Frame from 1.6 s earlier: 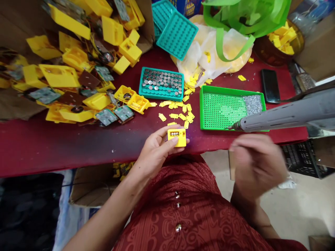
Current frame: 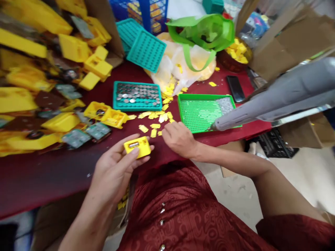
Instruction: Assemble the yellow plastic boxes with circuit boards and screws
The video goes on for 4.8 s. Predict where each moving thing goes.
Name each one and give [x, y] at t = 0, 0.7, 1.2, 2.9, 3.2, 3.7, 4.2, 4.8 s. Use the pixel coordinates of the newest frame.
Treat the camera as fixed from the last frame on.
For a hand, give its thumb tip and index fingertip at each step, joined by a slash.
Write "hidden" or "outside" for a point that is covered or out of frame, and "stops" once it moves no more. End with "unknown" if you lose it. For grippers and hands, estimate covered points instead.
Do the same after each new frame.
yellow plastic box: [137, 147] [136, 150] [141, 150] [150, 155] [148, 148] [191, 142] [184, 145] [174, 141]
small yellow battery cover: hidden [153, 129] [143, 149] [150, 153] [147, 146] [167, 143] [185, 141] [173, 139]
grey electric screwdriver: [280, 100] [280, 100] [280, 100] [280, 100] [280, 100] [283, 82] [277, 88] [269, 86]
left hand: [146, 146]/[140, 137] [141, 149]/[137, 138] [147, 156]/[143, 138] [159, 156]/[151, 144] [159, 148]/[151, 136] [192, 147]/[197, 137] [189, 147]/[186, 136] [181, 142]/[173, 133]
right hand: [164, 132]/[166, 137] [159, 134]/[151, 137] [146, 149]/[151, 144] [151, 155]/[157, 148] [196, 144]/[210, 154] [224, 103]/[231, 88] [236, 96]/[237, 86] [225, 97]/[234, 83]

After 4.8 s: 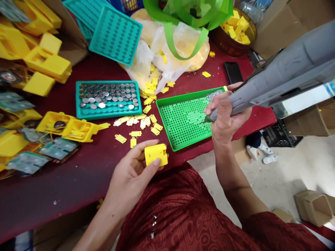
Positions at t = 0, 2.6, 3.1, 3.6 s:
yellow plastic box: [156, 155] [151, 170] hidden hidden
grey electric screwdriver: [280, 78] hidden [180, 156] [180, 156]
left hand: [163, 157]/[157, 143] [151, 171]/[157, 159] [33, 240]/[51, 235] [4, 154]/[2, 149]

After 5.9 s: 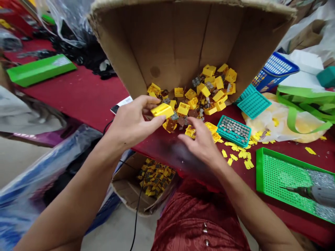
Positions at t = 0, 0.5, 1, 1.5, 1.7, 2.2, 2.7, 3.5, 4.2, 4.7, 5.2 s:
yellow plastic box: [163, 111] [180, 167] [211, 180] [210, 177] [212, 172] [214, 173] [214, 172] [221, 178] [221, 177] [222, 188] [215, 186]
small wired circuit board: hidden [192, 171] [214, 167] [214, 164] [218, 160] [222, 158] [221, 158] [227, 163] [227, 165] [227, 171] [227, 170]
left hand: [169, 119]/[163, 105] [186, 159]/[186, 167] [212, 162]/[220, 178] [210, 161]/[220, 171] [208, 159]/[220, 165] [220, 161]/[218, 168] [212, 162]/[220, 167] [222, 170]/[224, 168] [235, 186]/[227, 173] [234, 189]/[228, 179] [228, 189]/[223, 180]
right hand: [181, 133]/[186, 118] [202, 172]/[201, 162] [228, 171]/[228, 167] [235, 172]/[228, 168] [238, 171]/[231, 167] [231, 179]/[226, 175] [229, 176]/[227, 177] [224, 182]/[221, 184] [240, 183]/[238, 175] [241, 179]/[238, 174] [229, 166]/[229, 165]

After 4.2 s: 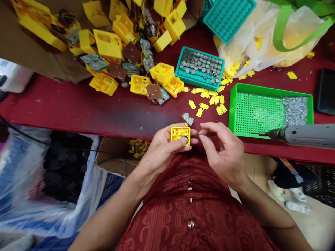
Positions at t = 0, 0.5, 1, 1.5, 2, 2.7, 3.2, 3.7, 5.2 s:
yellow plastic box: [181, 135] [181, 147] [173, 147] [153, 144] [161, 144] [164, 144] [164, 146] [171, 145] [190, 139]
small wired circuit board: [187, 119] [186, 126] [185, 125] [149, 159] [157, 153] [166, 147] [164, 147] [171, 146] [190, 140]
left hand: [195, 141]/[190, 128] [193, 145]/[190, 134] [185, 146]/[183, 138] [153, 140]/[159, 132] [159, 146]/[168, 131] [169, 152]/[171, 129] [167, 145]/[169, 131] [175, 145]/[175, 131] [194, 140]/[194, 127]
right hand: [203, 136]/[199, 128] [206, 131]/[203, 126] [184, 120]/[189, 118] [159, 158]/[150, 162] [167, 149]/[158, 150] [170, 145]/[169, 148] [171, 143]/[170, 143] [178, 143]/[177, 143] unknown

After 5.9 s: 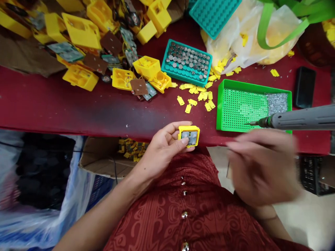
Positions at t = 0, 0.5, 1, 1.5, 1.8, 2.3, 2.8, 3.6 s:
grey electric screwdriver: [304, 119] [304, 119] [304, 119] [304, 119] [304, 119] [304, 119] [304, 119] outside
yellow plastic box: [189, 136] [179, 138] [178, 137] [178, 139] [177, 139] [177, 141] [189, 135] [200, 129]
small wired circuit board: [189, 137] [180, 143] [179, 142] [177, 143] [175, 143] [176, 143] [189, 136] [200, 130]
left hand: [194, 137]/[191, 125] [182, 145]/[183, 127] [184, 148]/[181, 127] [185, 150]/[182, 127] [184, 148]/[182, 127] [182, 140]/[182, 125] [196, 134]/[194, 121] [206, 128]/[202, 118]

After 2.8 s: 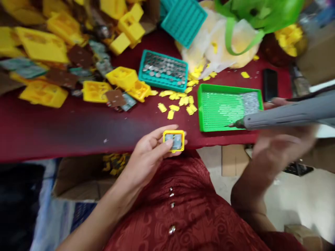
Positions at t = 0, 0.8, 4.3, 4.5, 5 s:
grey electric screwdriver: [293, 114] outside [305, 113] stops
yellow plastic box: [174, 141] [184, 133] [139, 135] [138, 131] [134, 127]
small wired circuit board: [174, 142] [184, 135] [132, 132] hidden hidden
left hand: [179, 139]/[177, 126] [189, 131]/[185, 122] [143, 128]/[146, 114] [137, 123]/[143, 114] [129, 118]/[142, 114]

